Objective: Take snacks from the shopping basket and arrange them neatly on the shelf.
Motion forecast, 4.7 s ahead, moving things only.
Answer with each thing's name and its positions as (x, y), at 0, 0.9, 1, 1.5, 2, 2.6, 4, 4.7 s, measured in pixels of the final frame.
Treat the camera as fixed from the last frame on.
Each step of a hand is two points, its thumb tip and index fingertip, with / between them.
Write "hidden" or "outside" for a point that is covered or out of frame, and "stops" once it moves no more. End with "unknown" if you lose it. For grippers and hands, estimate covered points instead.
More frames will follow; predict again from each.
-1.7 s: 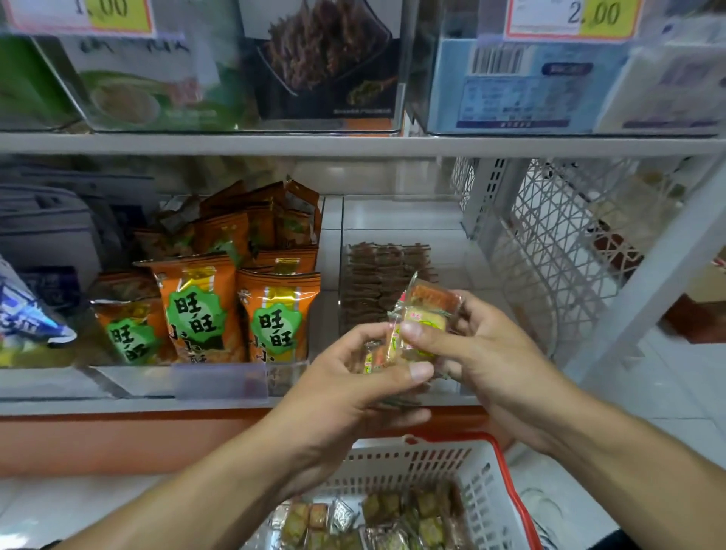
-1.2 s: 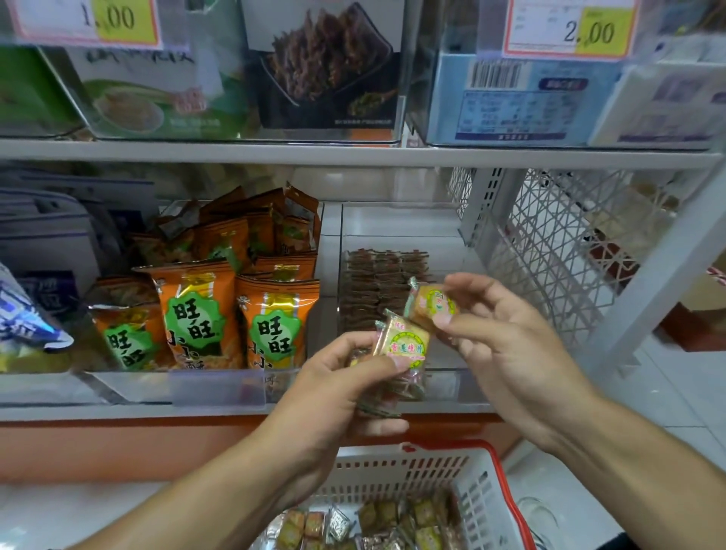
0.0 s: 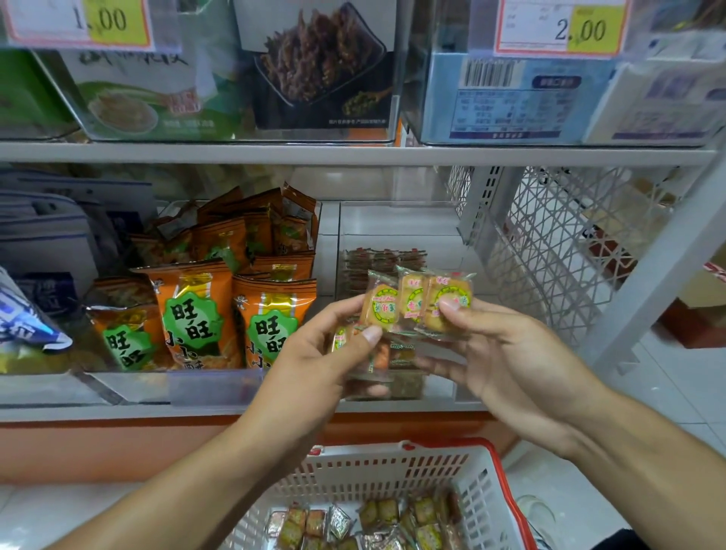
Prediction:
bunch of small wrapped snacks: (422, 303) (444, 294) (440, 301) (424, 309) hidden hidden hidden hidden
bunch of small wrapped snacks: (361, 349) (386, 362) (385, 361) (381, 374) (375, 337) (388, 339) (416, 327) (459, 308)
left hand: (381, 334)/(388, 301) (409, 357)/(407, 328) (408, 359)/(410, 331) (404, 373)/(409, 345) (391, 355)/(356, 268) (375, 348)/(383, 301) (407, 335)/(411, 327) (424, 402)/(425, 342)
right hand: (442, 312)/(411, 298) (430, 324)/(437, 286) (432, 330)/(437, 294) (419, 332)/(424, 285) (392, 297)/(391, 292) (443, 360)/(388, 339) (408, 352)/(403, 319) (441, 337)/(461, 298)

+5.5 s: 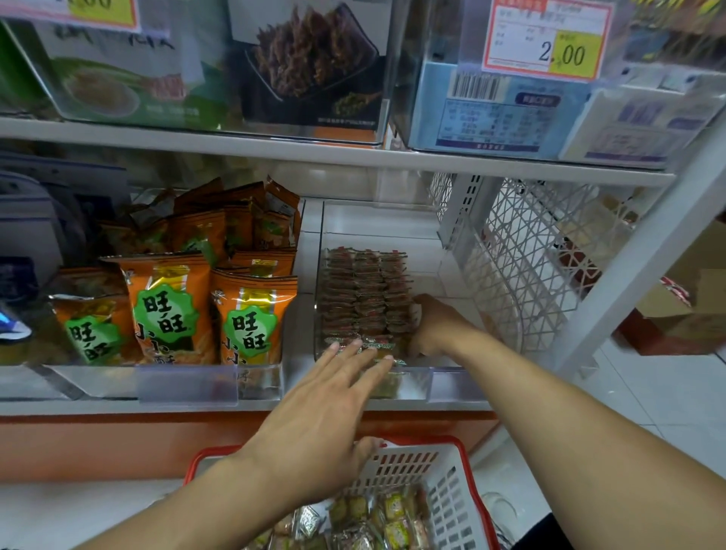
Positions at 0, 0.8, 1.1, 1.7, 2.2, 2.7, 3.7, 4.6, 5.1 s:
bunch of small wrapped snacks: hidden hidden outside outside (398, 548) (397, 381) (402, 353) (395, 350) (402, 323)
bunch of small wrapped snacks: hidden hidden outside outside (363, 548) (355, 427) (360, 408) (349, 406) (344, 395)
left hand: (395, 432)/(399, 338) outside outside outside (366, 536)/outside (374, 374)/(396, 346) (383, 370)/(394, 371) (368, 375)/(376, 364) (346, 370)/(365, 356)
right hand: (407, 350)/(410, 309) outside outside outside outside (380, 426)/(382, 360) (375, 371)/(392, 331) (382, 363)/(374, 357) (402, 342)/(411, 287)

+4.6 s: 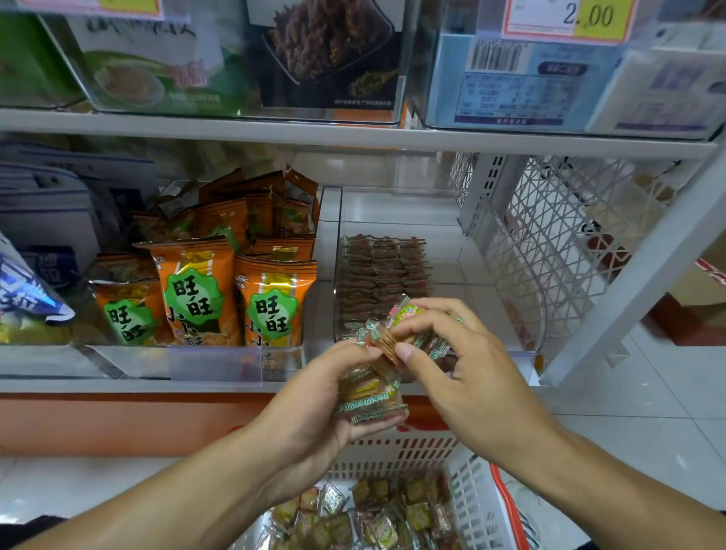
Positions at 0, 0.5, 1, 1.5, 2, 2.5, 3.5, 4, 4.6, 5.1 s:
bunch of small wrapped snacks: (413, 331) (420, 303) (415, 313) (426, 290) (411, 308) (399, 339) (404, 322) (408, 350) (437, 324) (429, 331)
bunch of small wrapped snacks: (369, 386) (363, 373) (368, 376) (368, 372) (369, 379) (358, 386) (364, 389) (368, 403) (380, 373) (379, 375)
left hand: (386, 355)/(395, 347) (365, 348)/(384, 336) (383, 347)/(395, 340) (332, 341)/(316, 362) (375, 330)/(392, 335) (362, 319)/(398, 332) (369, 336)/(398, 347) (389, 351)/(398, 359) (380, 335)/(396, 345) (382, 337)/(396, 344)
right hand: (401, 344)/(392, 339) (420, 321)/(429, 266) (417, 331)/(424, 302) (430, 303)/(436, 286) (424, 316)/(409, 302) (419, 362)/(417, 342) (421, 330)/(401, 301) (415, 365)/(399, 339) (444, 336)/(439, 313) (439, 327)/(439, 316)

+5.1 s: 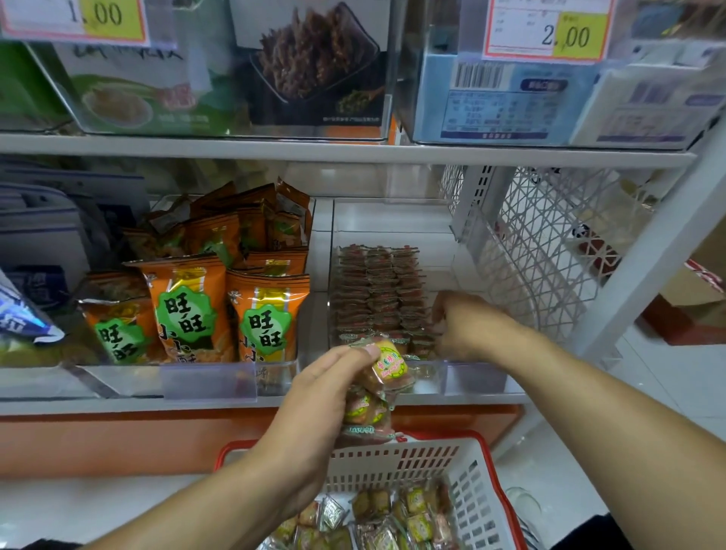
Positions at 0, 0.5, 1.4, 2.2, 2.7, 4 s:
bunch of small wrapped snacks: (374, 388) (367, 385) (356, 372) (354, 389) (361, 399) (369, 381)
bunch of small wrapped snacks: hidden (403, 338) (426, 330) (392, 341) (460, 312) hidden
left hand: (376, 350)/(391, 356) (397, 378)/(396, 330) (364, 334)/(384, 333) (359, 334)/(383, 324) (362, 339)/(379, 327) (368, 347)/(368, 312)
right hand: (433, 336)/(433, 325) (410, 349)/(408, 328) (430, 355)/(414, 316) (391, 354)/(385, 335) (451, 330)/(446, 305) (366, 361)/(363, 341)

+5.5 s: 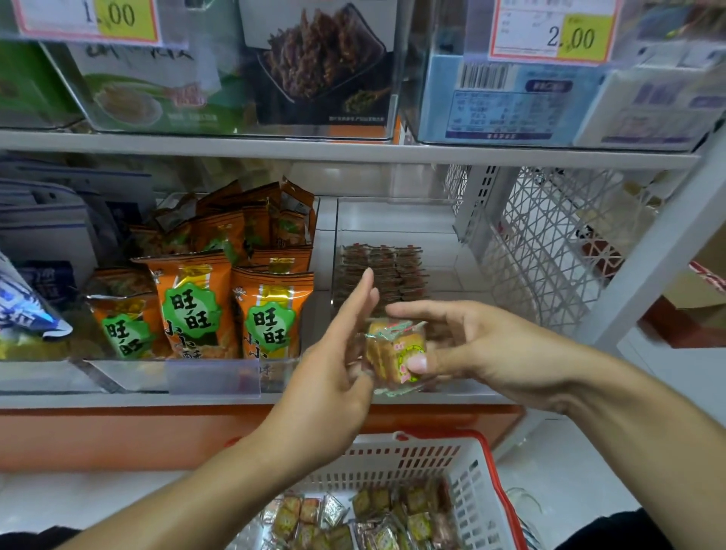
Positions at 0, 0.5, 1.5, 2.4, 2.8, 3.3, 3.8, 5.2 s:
bunch of small wrapped snacks: (396, 356) (447, 263) (425, 260) hidden hidden (427, 266) stops
bunch of small wrapped snacks: hidden hidden hidden hidden (368, 541) (362, 537) (408, 350) (390, 323)
bunch of small wrapped snacks: hidden hidden hidden hidden outside (330, 538) (357, 375) (371, 363)
left hand: (370, 368)/(375, 268) (419, 374)/(424, 297) (402, 389)/(423, 317) outside/(335, 549) outside (310, 536)/(331, 527) (385, 354)/(401, 355) (407, 337)/(404, 325)
right hand: (412, 371)/(385, 319) (442, 277)/(450, 253) (440, 248)/(437, 217) outside/(357, 520) outside/(355, 549) (375, 539)/(371, 538) (402, 350)/(407, 344) (398, 324)/(417, 332)

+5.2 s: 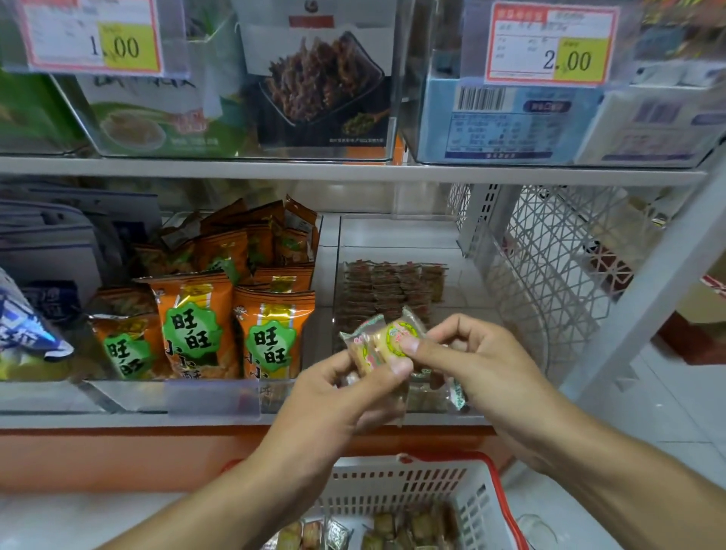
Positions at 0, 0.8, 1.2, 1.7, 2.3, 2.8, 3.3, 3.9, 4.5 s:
bunch of small wrapped snacks: (391, 344) (405, 345) (406, 362) (448, 284) (439, 287) hidden hidden hidden hidden
bunch of small wrapped snacks: (372, 386) (371, 376) (379, 396) (396, 355) (398, 361) (379, 341) (408, 317) (392, 325) (451, 293)
left hand: (409, 358)/(407, 345) (380, 356)/(396, 351) (389, 352)/(416, 358) (398, 338)/(404, 316) (394, 352)/(412, 326) (360, 324)/(384, 296) (401, 356)/(384, 327) (375, 334)/(397, 319) (421, 358)/(406, 297)
right hand: (400, 345)/(420, 353) (421, 376)/(410, 322) (413, 371)/(394, 349) (443, 309)/(456, 274) (431, 300)/(452, 266) (382, 281)/(391, 291) (401, 334)/(407, 300) (399, 342)/(412, 291) (437, 313)/(445, 283)

